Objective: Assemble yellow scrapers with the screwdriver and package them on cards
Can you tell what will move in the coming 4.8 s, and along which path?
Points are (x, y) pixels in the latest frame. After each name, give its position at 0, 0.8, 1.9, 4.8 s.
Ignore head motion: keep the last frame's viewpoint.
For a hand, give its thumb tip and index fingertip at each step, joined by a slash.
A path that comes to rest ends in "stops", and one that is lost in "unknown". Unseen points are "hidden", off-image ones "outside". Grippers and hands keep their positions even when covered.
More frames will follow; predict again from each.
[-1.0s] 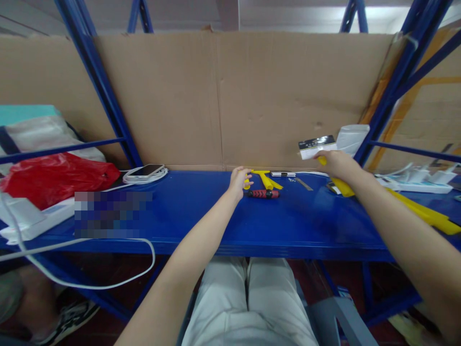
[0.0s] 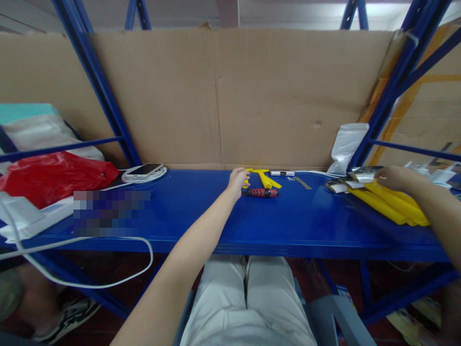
yellow T-shaped scraper body: (246, 179) (244, 176) (268, 169) (245, 186)
left hand: (249, 173)/(246, 168) (251, 184)/(250, 180) (254, 178)/(259, 169) (256, 180)/(254, 178)

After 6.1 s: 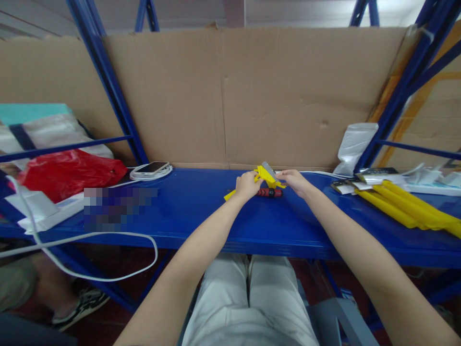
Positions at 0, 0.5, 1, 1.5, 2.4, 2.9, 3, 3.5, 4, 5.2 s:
metal scraper blade: (269, 170) (270, 168) (267, 168) (269, 171) (283, 180) (274, 179) stops
left hand: (261, 179)/(259, 177) (261, 179)/(259, 176) (261, 179)/(262, 167) (262, 179)/(268, 171) (272, 185)/(279, 176) (264, 183)/(270, 176) stops
right hand: (275, 177)/(274, 178) (275, 174)/(274, 177) (273, 176)/(273, 179) (272, 176)/(273, 178) (275, 170)/(278, 176) (281, 183)/(281, 184) (280, 184)/(279, 185) (287, 183)/(284, 186) (284, 184)/(285, 185) (296, 168)/(295, 169)

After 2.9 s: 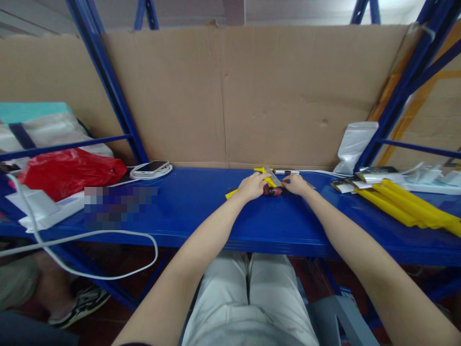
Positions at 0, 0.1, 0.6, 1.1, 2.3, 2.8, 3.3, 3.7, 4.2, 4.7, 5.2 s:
yellow blade clamp plate: hidden hidden hidden hidden (290, 175) (293, 175) (286, 171) (279, 168) (273, 173) stops
right hand: (281, 183)/(281, 183) (280, 183)/(279, 184) (287, 182)/(283, 185) (284, 183)/(285, 184) (296, 167)/(295, 168) (295, 170)/(291, 168) unknown

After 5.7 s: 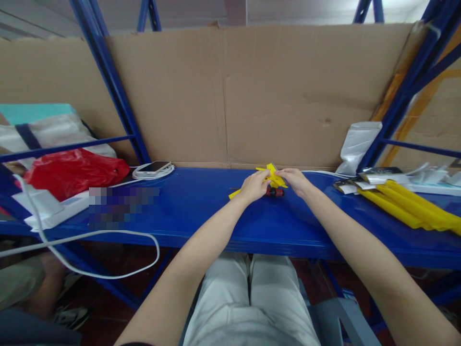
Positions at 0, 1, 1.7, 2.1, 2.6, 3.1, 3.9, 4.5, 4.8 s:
yellow blade clamp plate: (274, 173) (277, 174) (278, 175) (278, 177) (280, 179) (282, 181) (281, 177) (275, 172) (274, 171)
left hand: (268, 180)/(271, 178) (269, 180)/(274, 175) (270, 181)/(274, 177) (270, 182)/(275, 178) (271, 184)/(275, 181) (273, 186)/(276, 182) (272, 183)/(276, 180) (268, 181)/(271, 168) (265, 181)/(269, 166)
right hand: (274, 173)/(276, 175) (304, 182)/(297, 177) (299, 183)/(293, 179) (296, 184)/(294, 186) (286, 171)/(286, 172) (277, 173)/(279, 174) (277, 170)/(278, 167) (268, 174)/(273, 177) (283, 161)/(279, 169)

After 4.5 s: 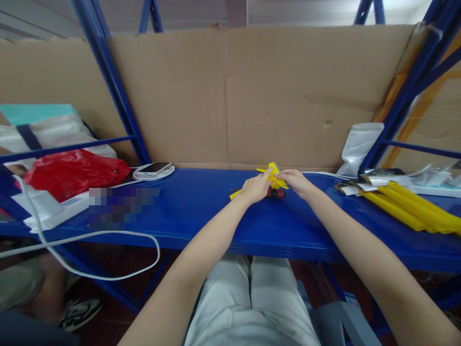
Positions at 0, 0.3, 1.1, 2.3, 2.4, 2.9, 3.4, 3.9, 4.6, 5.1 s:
yellow blade clamp plate: (276, 173) (276, 172) (259, 160) (264, 169) (265, 170) stops
left hand: (269, 182)/(272, 169) (266, 182)/(270, 166) (261, 173)/(261, 171) (268, 181)/(268, 178) (268, 181)/(268, 178) (268, 180)/(268, 178) (269, 179)/(268, 177) (270, 178)/(269, 176) stops
right hand: (270, 175)/(274, 178) (284, 162)/(280, 170) (301, 183)/(296, 183) (274, 173)/(274, 176) (274, 173)/(274, 176) (274, 172)/(276, 175) (273, 171)/(278, 166) stops

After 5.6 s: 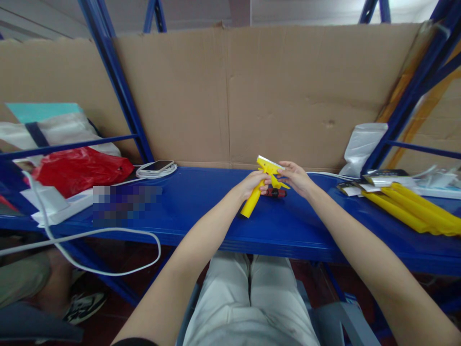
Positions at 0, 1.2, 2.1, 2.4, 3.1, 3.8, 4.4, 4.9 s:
metal scraper blade: (270, 161) (260, 162) hidden hidden hidden hidden hidden hidden
yellow blade clamp plate: (269, 166) (259, 165) (252, 166) stops
red and black screwdriver: (272, 193) (272, 193) (287, 166) (295, 158) (293, 160) (292, 160) (289, 157) (291, 161)
left hand: (271, 177)/(272, 175) (263, 175)/(260, 172) (257, 175)/(255, 172) stops
right hand: (276, 171)/(279, 164) (273, 184)/(277, 184) (295, 152)/(299, 155) (318, 143)/(315, 150) (315, 144)/(313, 150) (309, 149)/(310, 148) (313, 143)/(307, 148) (313, 141)/(315, 152)

